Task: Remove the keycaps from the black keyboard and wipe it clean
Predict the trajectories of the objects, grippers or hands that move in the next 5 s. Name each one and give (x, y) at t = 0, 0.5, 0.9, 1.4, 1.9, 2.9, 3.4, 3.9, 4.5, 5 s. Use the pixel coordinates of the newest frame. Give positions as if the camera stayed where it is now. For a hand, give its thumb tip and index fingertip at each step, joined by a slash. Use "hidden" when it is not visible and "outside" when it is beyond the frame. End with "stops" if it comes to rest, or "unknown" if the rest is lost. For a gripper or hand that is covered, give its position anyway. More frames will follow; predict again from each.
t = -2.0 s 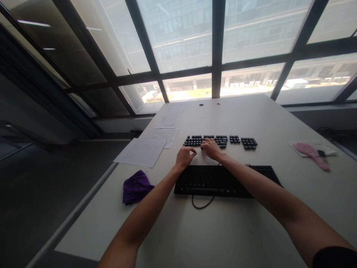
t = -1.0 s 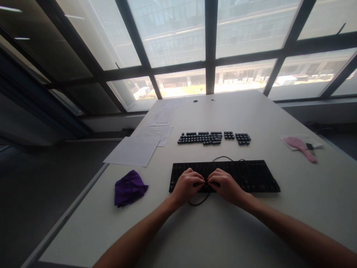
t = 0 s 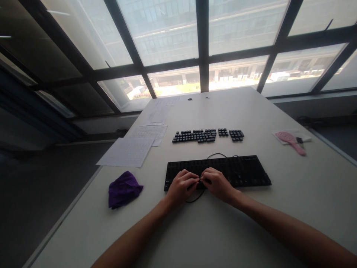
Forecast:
black keycap: hidden hidden (198, 142) (198, 142) (198, 145) (208, 179) (208, 181) (208, 181) (209, 181) hidden
black keycap: hidden hidden (201, 142) (201, 142) (201, 144) (212, 178) (211, 180) (212, 180) (213, 180) hidden
left hand: (198, 184)/(201, 183) (198, 184)/(201, 183) (199, 184)/(200, 185) (198, 142)/(200, 141) (199, 146)/(201, 145) (208, 180)/(210, 181) (208, 182)/(209, 181) (207, 183)/(210, 182) (203, 153)/(205, 149) (206, 142)/(207, 143)
right hand: (203, 179)/(203, 184) (203, 182)/(202, 187) (203, 184)/(203, 188) (205, 142)/(203, 143) (202, 145)/(201, 148) (212, 180)/(212, 184) (213, 181)/(214, 185) (213, 181)/(214, 185) (216, 153)/(213, 150) (213, 141)/(212, 144)

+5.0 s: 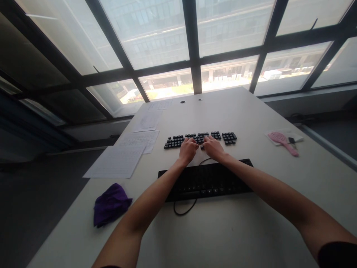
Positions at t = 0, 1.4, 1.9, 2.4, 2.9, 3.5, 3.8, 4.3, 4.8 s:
black keycap: (199, 147) (210, 187) (210, 184) (210, 186) (210, 188) (214, 188) (215, 189) (215, 188) hidden
black keycap: (202, 147) (217, 185) (217, 185) (217, 184) (217, 187) (218, 187) (220, 189) (222, 188) hidden
left hand: (198, 147)/(200, 148) (210, 189)/(213, 188) (209, 186)/(212, 185) (210, 188)/(213, 188) (208, 192)/(213, 185) (211, 194)/(217, 185) stops
right hand: (205, 146)/(204, 149) (220, 185)/(217, 187) (220, 185)/(217, 187) (220, 185)/(217, 187) (219, 186)/(217, 192) (218, 185)/(217, 191) (222, 189)/(218, 189) (226, 188)/(223, 188) (226, 188)/(220, 184)

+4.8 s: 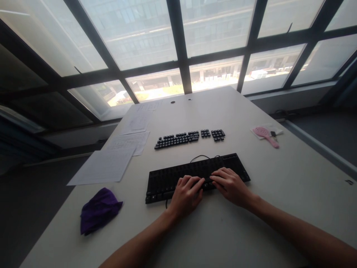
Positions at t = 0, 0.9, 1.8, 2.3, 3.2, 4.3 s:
wide black keycap: (216, 140) (216, 138) (233, 172) stops
black keycap: (220, 140) (220, 138) (238, 168) (237, 171) stops
left hand: (201, 190)/(205, 180) (217, 139)/(218, 139) (231, 174)/(233, 173) (233, 175)/(234, 174) stops
right hand: (214, 182)/(209, 180) (220, 139)/(218, 140) (238, 171)/(236, 173) (238, 172)/(235, 175) (239, 173)/(238, 179) (240, 174)/(237, 178)

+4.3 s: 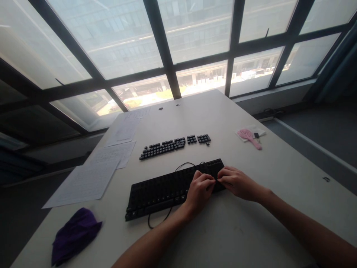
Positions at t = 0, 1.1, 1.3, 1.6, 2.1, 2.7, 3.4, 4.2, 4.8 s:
long black keycap: (208, 144) (208, 144) (208, 144) (208, 144) (213, 154) (221, 177) (222, 179) (224, 180) hidden
left hand: (216, 183)/(218, 183) (217, 185)/(217, 186) (217, 183)/(220, 177) (207, 189)/(211, 187) (169, 194)/(173, 190) (164, 196)/(169, 194) (167, 197)/(171, 195) (158, 195)/(163, 191) (140, 162)/(142, 159)
right hand: (222, 182)/(220, 186) (222, 180)/(222, 184) (216, 154)/(213, 153) (209, 145)/(207, 146) (214, 154)/(212, 154) (223, 179)/(222, 182) (225, 181)/(223, 183) (224, 178)/(222, 177) (146, 162)/(146, 163)

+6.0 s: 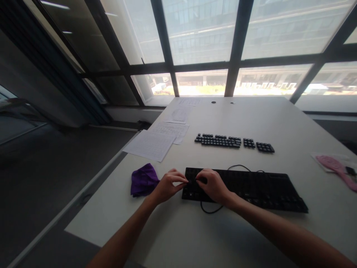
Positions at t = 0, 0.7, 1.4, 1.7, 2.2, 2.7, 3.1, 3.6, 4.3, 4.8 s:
black keycap: hidden hidden hidden hidden (204, 144) (202, 143) (202, 146) (198, 182) (200, 184) (200, 186)
black keycap: hidden hidden hidden hidden (207, 144) (206, 144) (205, 146) (204, 182) (203, 184) (203, 186)
left hand: (187, 184)/(190, 184) (185, 190)/(192, 186) (186, 191)/(191, 186) (187, 188)/(191, 186) (195, 151)/(197, 148) (202, 145)/(204, 143) (203, 147)/(204, 147) (198, 185)/(199, 184) (198, 185)/(201, 186) (197, 188)/(202, 187)
right hand: (198, 181)/(196, 181) (193, 187)/(193, 191) (194, 188)/(193, 191) (195, 188)/(194, 190) (208, 156)/(205, 154) (208, 144)/(207, 146) (206, 146)/(205, 149) (205, 185)/(203, 185) (203, 185)/(204, 193) (203, 187)/(204, 191)

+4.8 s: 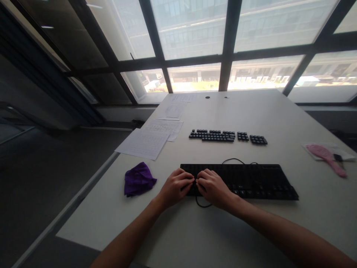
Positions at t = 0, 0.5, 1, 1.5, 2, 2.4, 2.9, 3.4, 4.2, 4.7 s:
black keycap: hidden hidden hidden hidden (203, 140) (203, 140) (202, 139) (202, 148) (204, 180) (204, 180)
black keycap: hidden hidden hidden hidden (206, 140) (206, 140) (206, 139) (208, 152) (207, 180) (207, 180)
left hand: (191, 184)/(196, 183) (191, 184)/(196, 183) (191, 183)/(195, 182) (190, 181)/(193, 180) (188, 171)/(192, 166) (201, 141)/(203, 138) (203, 141)/(205, 140) (201, 148)/(201, 147) (202, 180)/(205, 182) (202, 184)/(206, 183)
right hand: (197, 183)/(198, 187) (197, 183)/(198, 186) (198, 184)/(199, 187) (200, 183)/(197, 183) (205, 170)/(200, 168) (209, 140)/(208, 141) (205, 141)/(204, 142) (208, 153)/(206, 154) (208, 181)/(206, 186) (207, 181)/(206, 187)

